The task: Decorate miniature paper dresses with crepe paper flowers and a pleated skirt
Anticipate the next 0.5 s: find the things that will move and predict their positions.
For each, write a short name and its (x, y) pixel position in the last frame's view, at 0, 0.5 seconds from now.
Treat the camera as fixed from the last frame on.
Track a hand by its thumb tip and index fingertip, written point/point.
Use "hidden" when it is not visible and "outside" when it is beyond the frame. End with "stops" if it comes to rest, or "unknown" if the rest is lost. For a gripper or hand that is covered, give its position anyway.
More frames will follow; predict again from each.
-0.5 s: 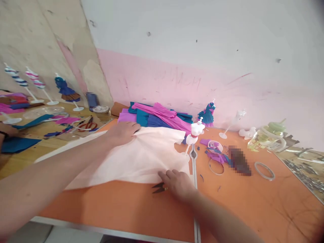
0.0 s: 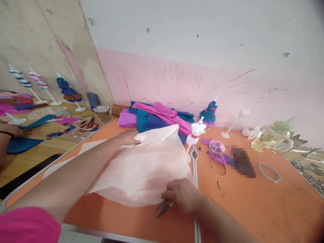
right hand: (171, 203)/(166, 199) (179, 207)/(172, 205)

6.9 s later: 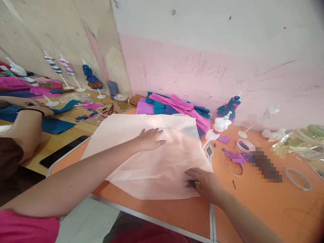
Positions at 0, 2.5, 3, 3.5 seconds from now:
pale pink crepe paper sheet: (149, 157) hidden (150, 146) (148, 144)
yellow and black thread snips: (193, 184) hidden hidden (185, 197)

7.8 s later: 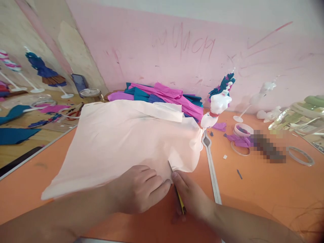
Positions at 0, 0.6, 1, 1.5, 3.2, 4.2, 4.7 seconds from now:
pale pink crepe paper sheet: (129, 145) (127, 144) (128, 144) (127, 147) (127, 146) (125, 146) (122, 146)
left hand: (160, 185)/(167, 183) (161, 188)/(165, 187) (161, 191)/(164, 191) (163, 197)/(166, 194) (163, 192)/(162, 194) (161, 192)/(157, 197) (162, 190)/(153, 199)

